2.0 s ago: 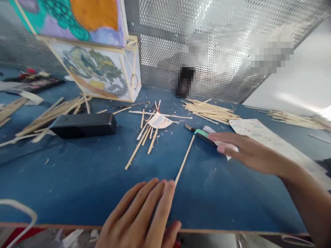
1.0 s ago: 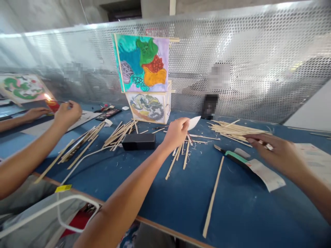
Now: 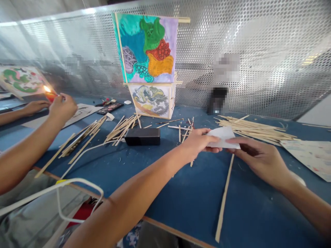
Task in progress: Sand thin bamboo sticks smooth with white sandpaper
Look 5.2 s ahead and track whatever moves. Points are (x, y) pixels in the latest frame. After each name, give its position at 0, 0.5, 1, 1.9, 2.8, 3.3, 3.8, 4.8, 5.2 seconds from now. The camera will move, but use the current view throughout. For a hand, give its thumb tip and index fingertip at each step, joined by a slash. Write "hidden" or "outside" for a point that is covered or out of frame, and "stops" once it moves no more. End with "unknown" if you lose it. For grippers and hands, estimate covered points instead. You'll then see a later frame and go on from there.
printed white sandpaper piece: (222, 138) (233, 131) (234, 132) (229, 144) (235, 160) (231, 154) (214, 132) (206, 130) (217, 130)
green and black utility knife: (250, 154) (250, 154) (250, 154) (250, 154) hidden hidden (248, 152) (238, 145) (237, 144)
left hand: (222, 138)/(219, 134) (238, 144)/(237, 136) (234, 144)/(234, 131) (228, 148)/(225, 142) (238, 148)/(220, 155) (235, 147)/(232, 143) (216, 120)/(208, 125) (206, 117)/(203, 126) (222, 127)/(213, 125)
right hand: (230, 147)/(227, 138) (241, 144)/(240, 137) (237, 146)/(235, 132) (232, 148)/(227, 142) (233, 154)/(233, 155) (240, 146)/(231, 148) (244, 155)/(258, 157) (235, 147)/(233, 135) (232, 147)/(231, 135)

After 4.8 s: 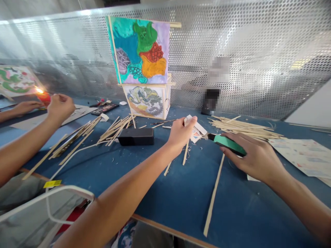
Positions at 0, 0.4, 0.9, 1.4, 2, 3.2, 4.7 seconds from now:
printed white sandpaper piece: (195, 130) (204, 129) (195, 131) (195, 134) (193, 130) (194, 132) (203, 140)
green and black utility knife: (227, 143) (225, 143) (223, 144) (220, 146) (220, 143) (224, 145) (224, 149)
left hand: (197, 117)/(194, 127) (211, 126)/(204, 125) (201, 123)/(201, 125) (203, 128)/(202, 130) (200, 124)/(198, 126) (203, 129)/(202, 130) (211, 137)/(210, 143)
right hand: (224, 146)/(222, 134) (221, 145)/(220, 134) (219, 146)/(220, 135) (217, 147)/(218, 138) (217, 146)/(219, 135) (220, 147)/(218, 135) (219, 151)/(220, 145)

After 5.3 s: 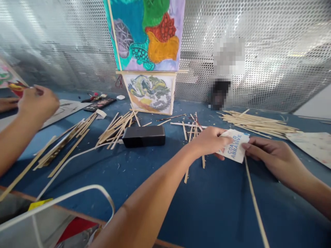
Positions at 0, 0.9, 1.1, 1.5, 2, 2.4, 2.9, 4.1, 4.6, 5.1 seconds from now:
printed white sandpaper piece: (234, 145) (230, 148) (236, 150) (230, 131) (197, 121) (202, 123) (208, 129) (214, 136) (211, 135) (211, 137)
left hand: (235, 140)/(235, 145) (241, 147)/(232, 148) (242, 149)/(239, 147) (238, 134)/(239, 132) (200, 112)/(200, 115) (208, 118)/(205, 121) (216, 121)/(213, 125) (227, 125)/(224, 131) (218, 125)/(214, 127) (220, 124)/(215, 126)
right hand: (240, 146)/(246, 155) (241, 149)/(242, 153) (240, 147)/(249, 156) (241, 143)/(238, 136) (245, 146)/(241, 133) (244, 147)/(238, 136) (244, 145)/(241, 134) (245, 146)/(240, 134) (243, 147)/(239, 136) (243, 146)/(237, 136)

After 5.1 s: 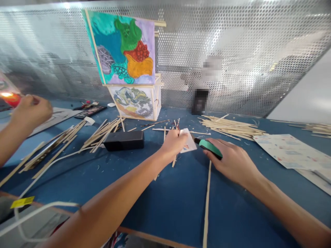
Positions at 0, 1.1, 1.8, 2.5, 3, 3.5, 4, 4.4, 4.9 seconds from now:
printed white sandpaper piece: (187, 141) (183, 136) (178, 132) (167, 140) stops
narrow white sandpaper strip: hidden hidden (202, 149) (216, 138) (230, 133) (210, 141) (201, 180) (199, 201) (197, 189)
green and black utility knife: (209, 147) (214, 142) (217, 153) stops
thin bamboo stick: (207, 204) (207, 204) (207, 204) (207, 204) (207, 204) (211, 169) (206, 193) stops
left hand: (190, 130)/(189, 132) (188, 134)/(184, 137) (187, 134)/(181, 131) (210, 142)/(209, 147) (213, 175)/(205, 173) (223, 208)/(212, 194) (194, 217)/(192, 200) (191, 196)/(191, 198) (204, 212)/(210, 205)
right hand: (207, 149)/(205, 140) (212, 142)/(213, 134) (208, 142)/(207, 144) (219, 139)/(213, 139) (226, 137)/(223, 123) (211, 144)/(208, 132) (206, 189)/(198, 180) (210, 204)/(211, 194) (209, 193)/(200, 194)

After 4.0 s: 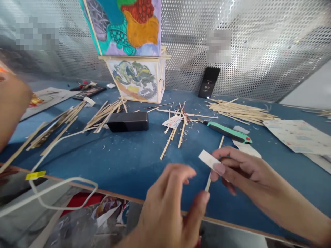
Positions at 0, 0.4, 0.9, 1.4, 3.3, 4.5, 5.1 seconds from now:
narrow white sandpaper strip: (209, 160) (208, 178) (207, 167) (204, 138) hidden hidden (215, 131)
thin bamboo stick: (213, 169) (213, 169) (213, 169) (213, 169) (208, 119) (208, 132) (204, 131)
left hand: (203, 192)/(201, 177) (202, 173)/(201, 175) (215, 188)/(222, 181) (205, 136)/(197, 125) (194, 123)/(195, 134) (194, 133)/(187, 132) (204, 132)/(196, 134)
right hand: (214, 168)/(205, 160) (218, 181)/(219, 172) (221, 171)/(209, 172) (207, 149)/(210, 154) unknown

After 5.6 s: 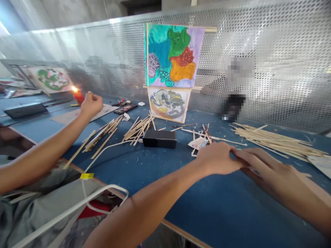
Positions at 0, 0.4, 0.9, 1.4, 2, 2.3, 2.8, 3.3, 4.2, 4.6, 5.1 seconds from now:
narrow white sandpaper strip: (252, 155) (252, 151) (260, 148) (264, 154) (274, 147) (260, 153) (255, 157) (248, 157) (267, 148) (271, 147) (277, 141)
thin bamboo stick: (252, 152) (263, 146) (278, 137) (281, 146) (280, 144) (273, 143) (277, 141) (267, 142) (306, 124) (302, 126) (293, 129)
left hand: (254, 165)/(243, 165) (253, 143)/(247, 151) (258, 146)/(253, 155) (255, 152)/(254, 159) (259, 157)/(261, 170) (254, 154)/(256, 170) (259, 159)/(253, 170) (254, 156)/(252, 168) (263, 156)/(260, 166) (264, 158)/(261, 167) (264, 160)/(260, 165)
right hand: (246, 165)/(235, 154) (265, 162)/(277, 158) (261, 151)/(260, 167) (263, 153)/(262, 168) (276, 146)/(268, 156) (264, 150)/(261, 161) (262, 150)/(261, 159) (259, 150)/(258, 160) (279, 147)/(270, 159) (275, 149)/(269, 161) (286, 140)/(277, 152)

